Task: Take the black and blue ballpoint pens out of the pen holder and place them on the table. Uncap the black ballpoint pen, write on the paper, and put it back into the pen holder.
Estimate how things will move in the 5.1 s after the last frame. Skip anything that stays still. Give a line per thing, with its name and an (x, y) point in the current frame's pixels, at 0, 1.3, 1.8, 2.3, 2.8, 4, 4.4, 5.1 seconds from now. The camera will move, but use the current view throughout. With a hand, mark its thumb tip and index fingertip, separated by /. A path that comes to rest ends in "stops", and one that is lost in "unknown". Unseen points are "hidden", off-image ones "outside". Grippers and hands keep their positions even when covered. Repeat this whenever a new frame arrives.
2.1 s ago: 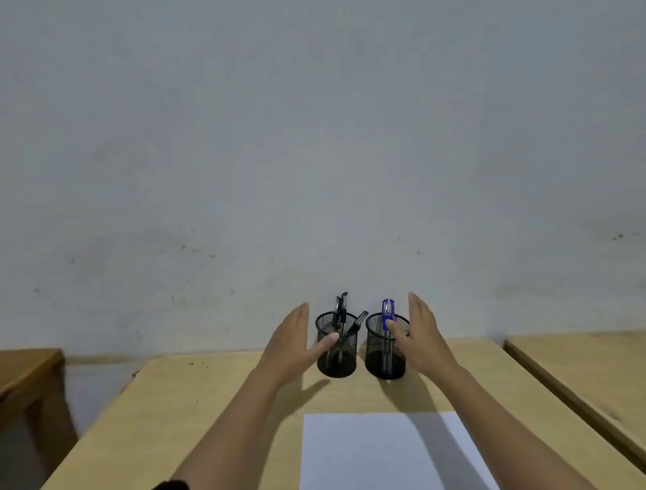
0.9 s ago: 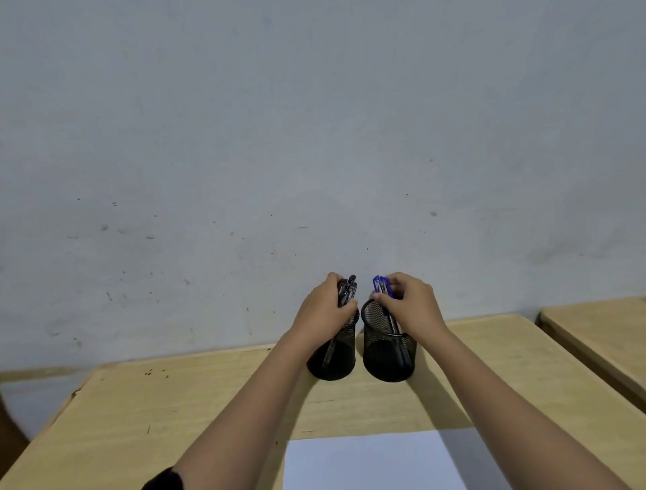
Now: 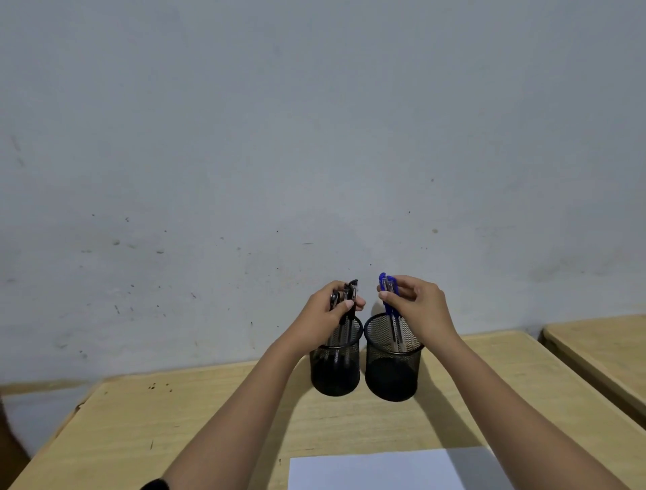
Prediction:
black ballpoint pen: hidden hidden hidden hidden (276, 420) (437, 383) (399, 436) (377, 441)
black ballpoint pen: (342, 321) (291, 409) (287, 408) (275, 405) stops
pair of blue ballpoint pens: (392, 311) (419, 422) (420, 421) (419, 415) stops
black pen cap: hidden hidden hidden hidden hidden (203, 465) (232, 473) (223, 472)
left hand: (350, 298)/(357, 292) (322, 416)/(335, 396) (336, 415)/(334, 393) (265, 438)/(247, 394) (232, 471)/(205, 427) (209, 477)/(215, 484) (233, 477)/(237, 455) outside/(291, 475)
right hand: (380, 292)/(381, 278) (385, 424)/(369, 415) (378, 417)/(368, 394) (326, 417)/(315, 400) (273, 410)/(268, 407) (401, 386)/(412, 387) (358, 428)/(370, 436) (342, 436)/(343, 445)

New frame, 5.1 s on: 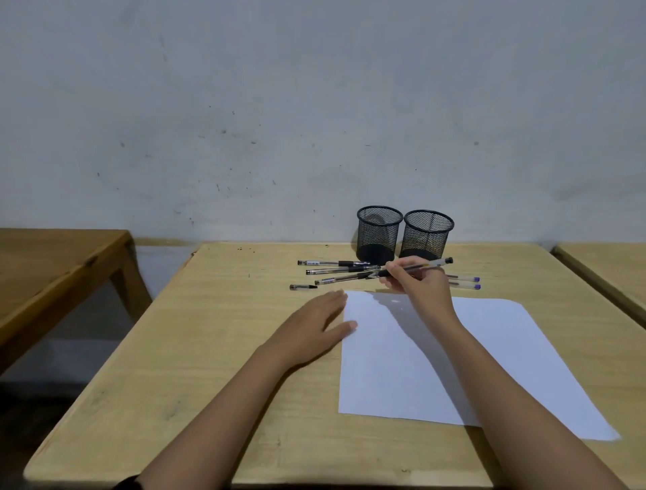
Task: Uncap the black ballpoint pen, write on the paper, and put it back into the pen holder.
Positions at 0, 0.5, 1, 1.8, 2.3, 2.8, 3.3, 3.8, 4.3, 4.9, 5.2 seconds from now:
black ballpoint pen: (412, 268) (387, 274) (376, 272) (378, 274) (383, 269) (379, 271) (379, 270) (383, 272) (386, 273) (409, 259) (406, 263)
left hand: (354, 319)/(348, 291) (360, 332)/(346, 298) (358, 331)/(345, 296) (359, 329)/(346, 296) (360, 329)/(346, 295) (360, 329)/(346, 296) (359, 329)/(346, 296) (358, 329)/(345, 296) (358, 329)/(345, 295) (307, 282)/(302, 268) (304, 286)/(304, 284)
right hand: (388, 265)/(388, 268) (352, 278)/(365, 278) (350, 290)/(365, 281) (348, 285)/(360, 282) (354, 288)/(365, 283) (354, 288)/(371, 280) (355, 288)/(372, 280) (358, 288)/(373, 282) (354, 273)/(367, 273) (377, 262)/(376, 256) (374, 267)/(374, 261)

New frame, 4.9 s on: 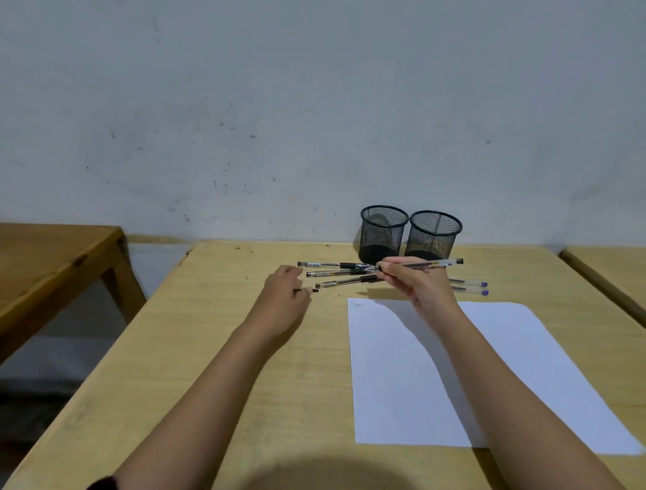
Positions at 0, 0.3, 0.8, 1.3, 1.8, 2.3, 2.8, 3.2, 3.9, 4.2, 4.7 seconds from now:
black ballpoint pen: (417, 265) (413, 270) (410, 266) (412, 264) (407, 261) (380, 262) (412, 196) (387, 211) (393, 229) (382, 227) (382, 227)
black pen cap: (306, 290) (303, 289) (343, 269) (364, 271) (365, 269) (363, 222) (436, 168) (396, 185) (410, 204) (392, 201) (392, 201)
left hand: (309, 286)/(303, 271) (305, 290)/(304, 287) (347, 278)/(349, 264) (367, 281)/(367, 266) (362, 282)/(366, 265) (364, 230)/(365, 214) (394, 233)/(372, 205) (390, 233)/(376, 207) (392, 231)/(378, 208) (346, 247)/(335, 234) (308, 299)/(290, 278)
right hand: (383, 267)/(382, 261) (379, 273)/(380, 266) (379, 266)/(377, 260) (383, 267)/(382, 261) (379, 264)/(379, 261) (383, 284)/(385, 273) (403, 189)/(404, 192) (382, 195)/(386, 202) (409, 193)/(412, 183) (379, 235)/(370, 233) (344, 280)/(338, 282)

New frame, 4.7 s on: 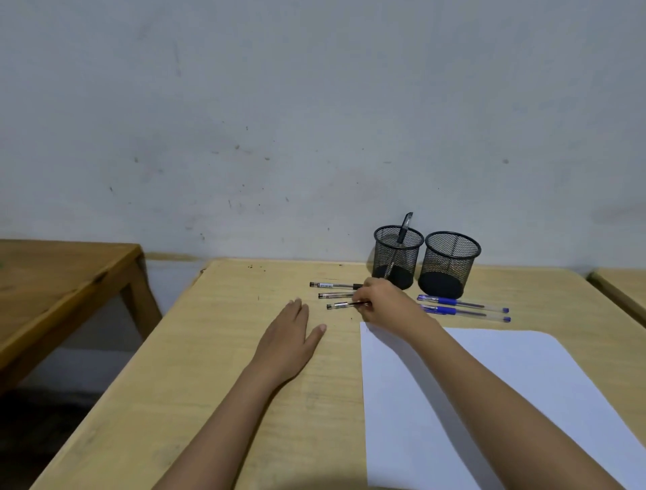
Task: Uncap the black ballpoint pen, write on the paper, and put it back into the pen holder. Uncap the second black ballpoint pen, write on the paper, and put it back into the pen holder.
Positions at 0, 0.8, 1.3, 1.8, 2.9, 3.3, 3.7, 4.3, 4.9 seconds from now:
black ballpoint pen: (360, 302) (380, 285) (398, 309) (413, 296) (463, 306) (436, 304) (427, 298) (416, 301) (419, 297)
black pen cap: hidden (340, 296) (357, 295) (369, 297) (333, 320) stops
left hand: (323, 321)/(305, 299) (334, 295)/(341, 291) (354, 289)/(358, 286) (372, 305)/(374, 292) (335, 316)/(338, 311) (335, 314)/(336, 308) (370, 346)/(363, 315) (382, 374)/(369, 327) (381, 372)/(369, 327)
right hand: (359, 302)/(353, 304) (385, 282)/(390, 281) (400, 319)/(403, 312) (407, 301)/(413, 294) (427, 301)/(443, 303) (412, 301)/(407, 302) (389, 305)/(399, 305) (384, 317)/(402, 314) (388, 322)/(403, 315)

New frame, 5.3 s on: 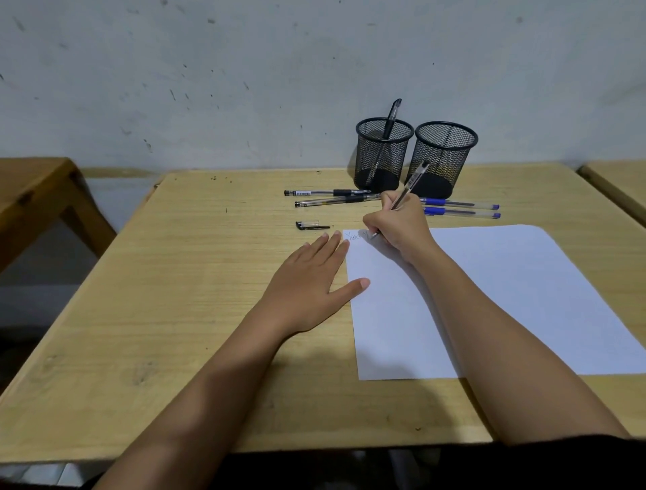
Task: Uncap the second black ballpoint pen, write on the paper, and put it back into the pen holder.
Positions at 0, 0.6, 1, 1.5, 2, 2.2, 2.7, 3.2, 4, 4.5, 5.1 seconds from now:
black ballpoint pen: (402, 198) (402, 199) (407, 203) (425, 202) (422, 183) (425, 184) (420, 189) (432, 181) (426, 109) (423, 95) (403, 128)
black pen cap: (312, 225) (312, 225) (312, 225) (312, 225) (312, 225) (313, 226) (341, 211) (366, 195) (427, 59) (445, 66) (422, 103)
left hand: (364, 277)/(349, 233) (364, 277)/(349, 233) (364, 276)/(349, 233) (365, 275)/(349, 230) (350, 260)/(343, 235) (315, 223)/(311, 205) (338, 219)/(343, 211) (368, 204)/(373, 190) (382, 83)/(380, 78) (393, 146)/(381, 120) (390, 147)/(374, 119)
right hand: (370, 226)/(382, 219) (372, 223)/(393, 215) (374, 224)/(393, 219) (376, 209)/(398, 210) (378, 193)/(385, 187) (381, 195)/(388, 189) (374, 199)/(375, 194) (380, 194)/(387, 187) (413, 149)/(421, 132) (407, 100)/(410, 110) (409, 116)/(416, 113)

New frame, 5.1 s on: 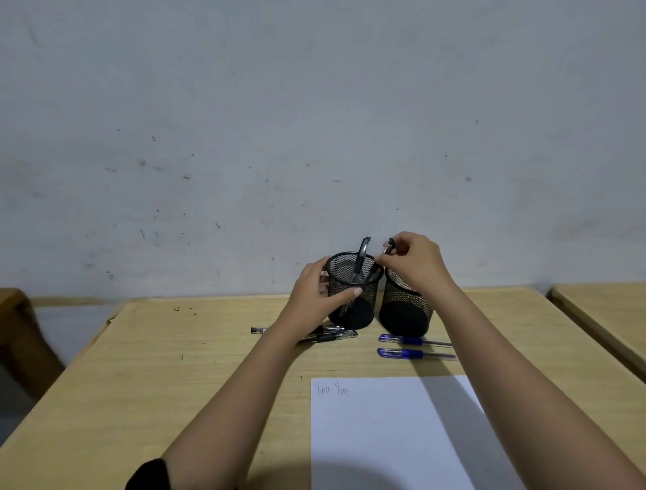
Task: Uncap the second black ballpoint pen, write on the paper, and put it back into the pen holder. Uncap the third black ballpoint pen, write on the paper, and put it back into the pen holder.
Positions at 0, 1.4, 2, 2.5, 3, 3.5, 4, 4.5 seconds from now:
black ballpoint pen: (371, 273) (368, 291) stops
black ballpoint pen: (319, 337) (323, 330) (352, 349) (457, 327) (433, 362) (423, 365) (393, 354) (390, 350)
black pen cap: hidden (276, 364) (294, 390) (216, 377) (275, 375) (276, 381) (275, 391) (275, 391)
left hand: (360, 289)/(343, 257) (266, 383)/(255, 363) (308, 386)/(315, 382) (217, 371)/(223, 376) (280, 379)/(279, 363) (284, 382)/(281, 362) (330, 472)/(315, 397) (330, 469)/(316, 396)
right hand: (377, 257)/(384, 253) (317, 338)/(320, 336) (327, 358)/(335, 357) (434, 328)/(447, 337) (400, 356)/(415, 367) (378, 364)/(377, 364) (352, 374)/(375, 377) (352, 373)/(375, 376)

